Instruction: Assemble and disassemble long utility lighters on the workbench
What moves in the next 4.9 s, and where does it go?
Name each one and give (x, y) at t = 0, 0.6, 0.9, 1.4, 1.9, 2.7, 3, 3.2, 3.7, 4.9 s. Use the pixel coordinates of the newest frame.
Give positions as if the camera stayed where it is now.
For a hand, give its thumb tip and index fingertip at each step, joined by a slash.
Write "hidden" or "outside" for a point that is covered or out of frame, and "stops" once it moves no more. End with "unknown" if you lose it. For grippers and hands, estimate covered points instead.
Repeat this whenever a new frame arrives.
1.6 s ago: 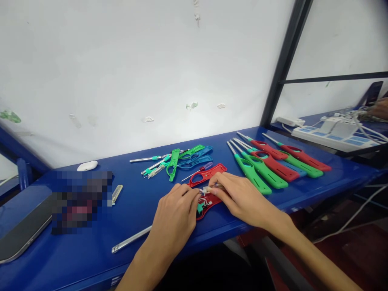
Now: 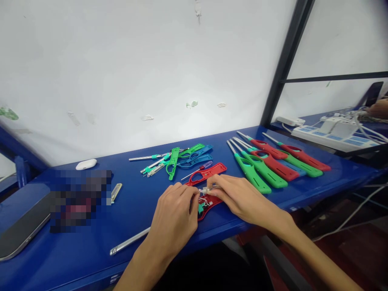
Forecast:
left hand: (196, 193)/(200, 198) (196, 192)/(200, 196) (197, 192)/(201, 197) (197, 191)/(200, 195) (206, 205)/(200, 194) stops
right hand: (211, 191)/(209, 193) (213, 188)/(210, 191) (213, 188)/(211, 191) (212, 189)/(211, 192) (214, 182)/(208, 185) (216, 184)/(210, 189) (217, 183)/(211, 188) (217, 183)/(211, 188) (216, 185)/(210, 191) (215, 186)/(209, 191)

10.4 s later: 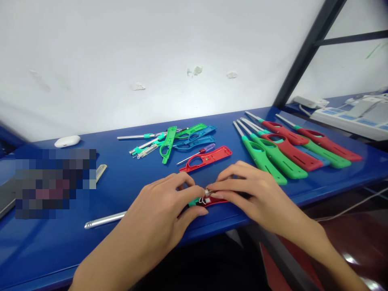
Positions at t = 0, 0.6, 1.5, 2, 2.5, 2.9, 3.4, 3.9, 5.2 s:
red utility lighter body with metal nozzle: (199, 201) (197, 201) (194, 201) (199, 204) (195, 204) (190, 198) (195, 204) stops
left hand: (202, 205)/(206, 203) (201, 205)/(202, 203) (172, 200)/(188, 202) unknown
right hand: (218, 191)/(208, 191) (220, 189)/(208, 190) (225, 190)/(209, 195) (228, 192)/(209, 190) (223, 203)/(210, 185) (222, 205)/(207, 188) (217, 206)/(206, 188) stops

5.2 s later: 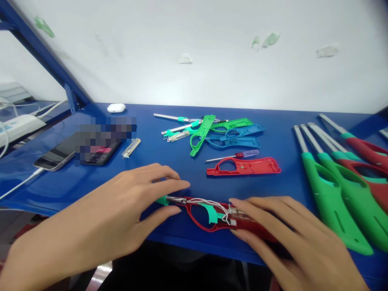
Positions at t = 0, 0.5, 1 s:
left hand: (177, 208)/(191, 188) (168, 200)/(171, 203) (167, 200)/(175, 195)

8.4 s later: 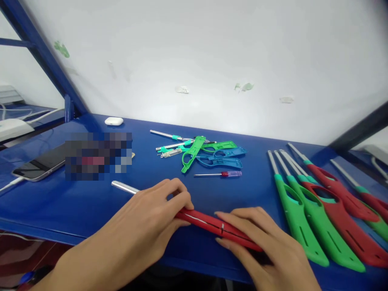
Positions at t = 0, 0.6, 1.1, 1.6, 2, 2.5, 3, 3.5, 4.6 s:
red utility lighter body with metal nozzle: (211, 226) (220, 223) (222, 222) (220, 224) (220, 223) (223, 224) (223, 227) (223, 225) (220, 221)
red lighter casing half: (219, 222) (229, 218) (231, 218) (230, 219) (229, 220) (233, 221) (233, 223) (233, 223) (230, 220)
left hand: (179, 214)/(189, 220) (190, 211)/(205, 212) (180, 203)/(207, 210) (182, 204)/(207, 212) (183, 206)/(209, 197) (178, 206)/(205, 213) (189, 205)/(208, 216) (178, 206)/(213, 201) (181, 205)/(209, 209)
right hand: (224, 236)/(219, 215) (230, 228)/(225, 214) (232, 232)/(228, 219) (231, 234)/(225, 219) (236, 235)/(227, 219) (238, 233)/(231, 218) (238, 236)/(231, 220) (241, 235)/(231, 221) (238, 237)/(232, 222)

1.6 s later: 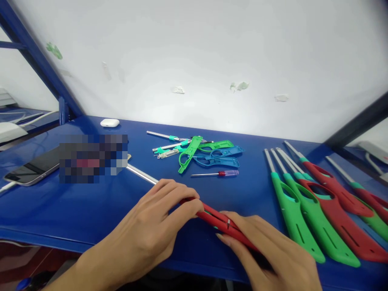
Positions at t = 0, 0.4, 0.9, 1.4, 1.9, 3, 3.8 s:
left hand: (179, 205)/(203, 213) (179, 207)/(205, 197) (175, 208)/(201, 214) (185, 206)/(204, 217) (174, 208)/(209, 201) (177, 206)/(205, 209) (183, 210)/(202, 210)
right hand: (228, 234)/(222, 219) (233, 234)/(224, 219) (235, 233)/(227, 218) (235, 236)/(227, 220) (238, 234)/(228, 221) (235, 237)/(229, 221) (233, 243)/(228, 223)

